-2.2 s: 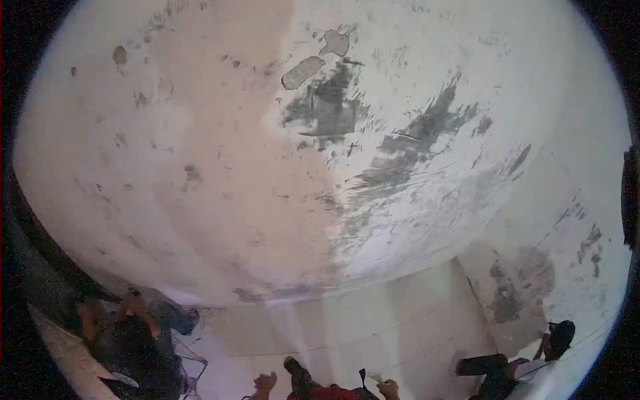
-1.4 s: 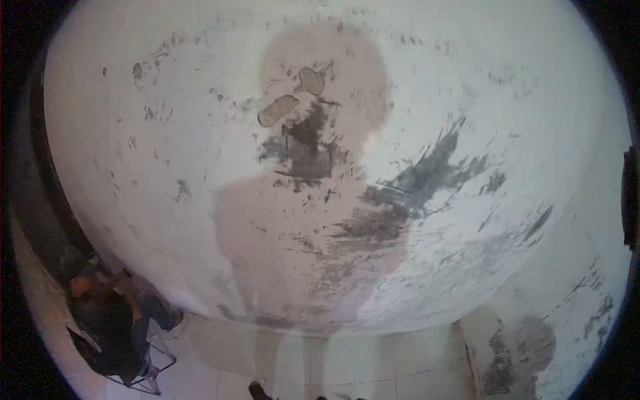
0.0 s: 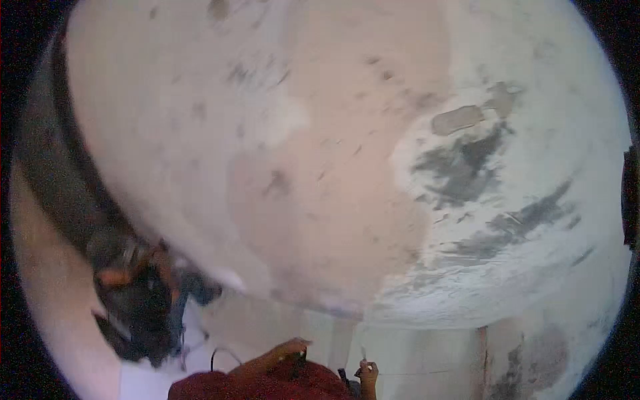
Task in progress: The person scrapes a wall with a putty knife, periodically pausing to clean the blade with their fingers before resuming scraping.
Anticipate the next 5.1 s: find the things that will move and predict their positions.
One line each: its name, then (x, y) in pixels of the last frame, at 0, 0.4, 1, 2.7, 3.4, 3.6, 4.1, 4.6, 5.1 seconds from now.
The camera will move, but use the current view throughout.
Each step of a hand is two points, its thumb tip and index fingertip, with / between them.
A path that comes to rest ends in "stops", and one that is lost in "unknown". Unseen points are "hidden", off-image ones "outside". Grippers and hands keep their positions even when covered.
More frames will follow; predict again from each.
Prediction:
putty knife with wooden handle: (303, 351) (346, 316) (398, 264) hidden (385, 322) (380, 321) (376, 338) (385, 380) outside
left hand: (310, 334)/(314, 341) (342, 293)/(347, 298) (402, 244)/(412, 252) (348, 309)/(348, 310) (382, 270)/(391, 272) (380, 273)/(385, 276) (387, 307)/(387, 319) (399, 358)/(401, 361) outside
right hand: (364, 361)/(365, 366) (340, 328)/(345, 328) (400, 277)/(375, 281) (451, 359)/(451, 360) (381, 338)/(385, 330) (379, 337)/(385, 328) (374, 350)/(379, 348) (378, 388)/(381, 385) outside

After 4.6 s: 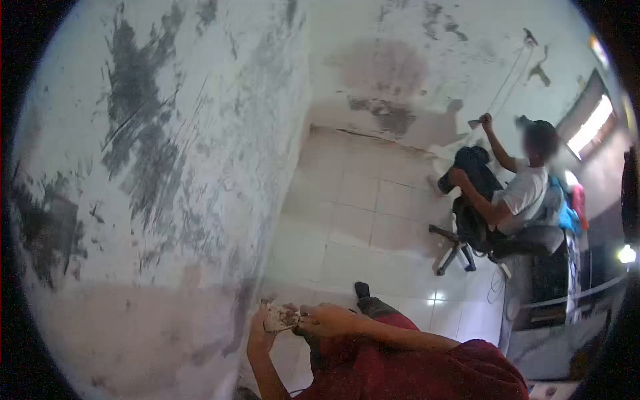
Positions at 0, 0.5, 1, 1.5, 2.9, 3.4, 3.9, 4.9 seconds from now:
putty knife with wooden handle: (295, 319) (384, 285) (368, 229) (347, 156) (328, 73) outside outside outside
left hand: (263, 309)/(275, 297) (356, 283)/(360, 272) (352, 230)/(357, 224) (349, 153)/(358, 158) (326, 72)/(331, 76) outside outside outside
right hand: (305, 327)/(306, 317) (395, 289)/(393, 290) (378, 230)/(378, 242) (355, 159)/(353, 171) (331, 75)/(330, 79) outside/(319, 0) outside outside

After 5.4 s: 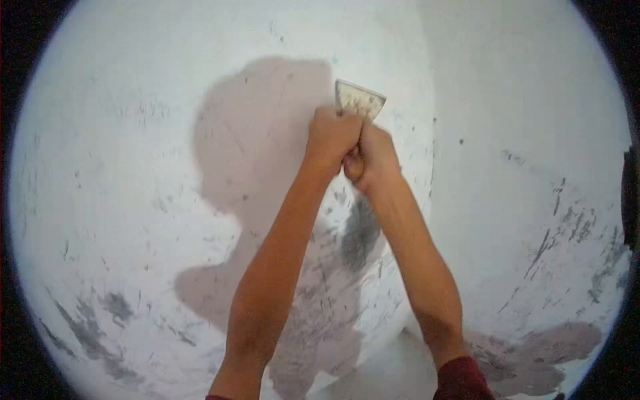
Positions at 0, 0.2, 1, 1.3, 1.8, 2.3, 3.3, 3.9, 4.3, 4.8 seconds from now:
putty knife with wooden handle: (356, 120) (349, 116) (328, 100) (329, 97) (325, 100) (331, 105) (338, 99) (336, 95) (333, 92) (332, 98)
left hand: (353, 115)/(352, 129) (339, 102)/(345, 126) (319, 100)/(321, 114) (323, 95)/(325, 112) (319, 98)/(316, 113) (322, 98)/(323, 116) (333, 99)/(336, 112) (331, 94)/(335, 109) (327, 88)/(335, 103) (321, 91)/(326, 106)
right hand: (360, 117)/(351, 130) (348, 114)/(338, 132) (327, 97)/(319, 113) (325, 95)/(320, 105) (320, 98)/(315, 108) (327, 97)/(318, 108) (339, 98)/(329, 111) (338, 89)/(329, 100) (331, 89)/(330, 103) (326, 90)/(323, 106)

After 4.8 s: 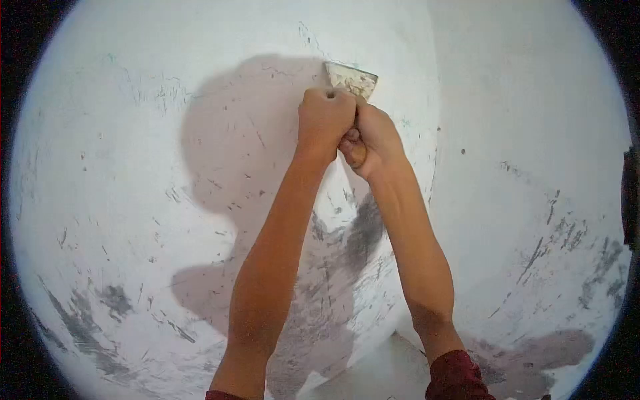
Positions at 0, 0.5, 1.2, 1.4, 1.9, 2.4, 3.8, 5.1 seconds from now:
putty knife with wooden handle: (352, 102) (342, 90) (349, 88) (348, 87) (349, 87) (342, 323) outside hidden
left hand: (340, 94)/(344, 109) (335, 88)/(337, 101) (339, 83)/(338, 97) (340, 78)/(340, 93) (341, 80)/(333, 93) (327, 334)/(329, 324) outside unknown
right hand: (348, 94)/(345, 109) (337, 89)/(335, 99) (345, 85)/(343, 94) (340, 84)/(340, 94) (340, 77)/(342, 86) (357, 321)/(348, 328) outside unknown

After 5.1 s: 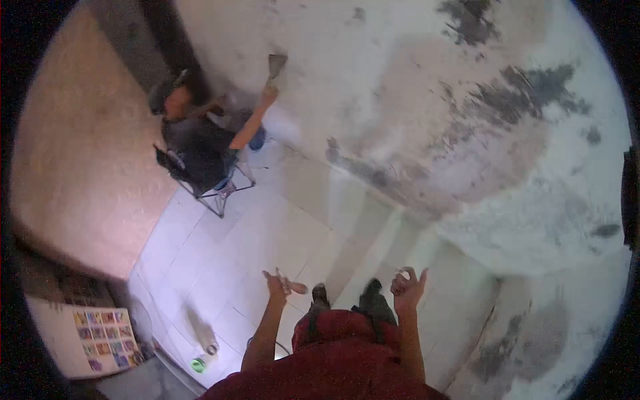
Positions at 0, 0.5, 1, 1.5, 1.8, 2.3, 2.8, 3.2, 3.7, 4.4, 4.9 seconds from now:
putty knife with wooden handle: (287, 284) (278, 260) (305, 189) (326, 185) (336, 148) (337, 134) (335, 145) (328, 142) (333, 160) (352, 181) (363, 221)
left hand: (262, 268)/(284, 275) (276, 257)/(294, 260) (301, 178)/(316, 192) (322, 171)/(322, 178) (329, 125)/(324, 140) (349, 121)/(337, 133) (344, 129)/(333, 140) (332, 129)/(323, 139) (332, 138)/(327, 144) (344, 160)/(344, 166) (352, 196)/(351, 202)
right hand: (427, 270)/(405, 272) (455, 253)/(432, 247) (407, 160)/(387, 163) (396, 147)/(372, 147) (366, 125)/(350, 131) (352, 121)/(341, 128) (332, 143)/(334, 148) (326, 135)/(328, 144) (327, 157)/(325, 164) (350, 183)/(346, 186) (367, 229)/(361, 232)

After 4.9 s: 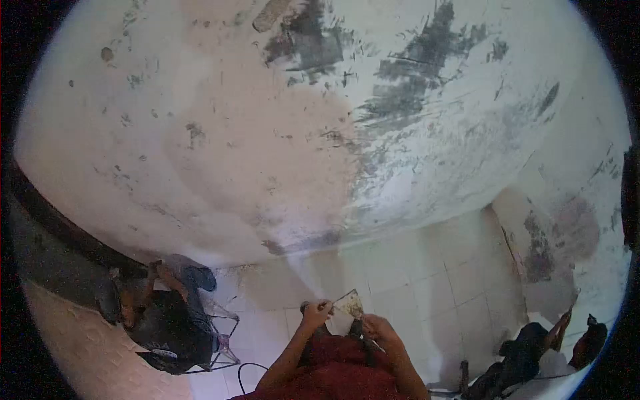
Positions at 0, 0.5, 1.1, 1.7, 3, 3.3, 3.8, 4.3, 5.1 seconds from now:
putty knife with wooden handle: (357, 314) (373, 313) (339, 297) (278, 256) outside outside outside outside outside
left hand: (331, 302)/(333, 305) (347, 301)/(349, 304) (319, 284)/(325, 287) (272, 252)/(277, 256) (243, 245)/(252, 247) (244, 239)/(253, 241) (240, 239)/(251, 240) (252, 239)/(260, 242) (252, 251)/(257, 254)
right hand: (366, 318)/(363, 322) (387, 314)/(381, 321) (348, 299)/(342, 309) (262, 256)/(260, 256) outside outside outside outside outside

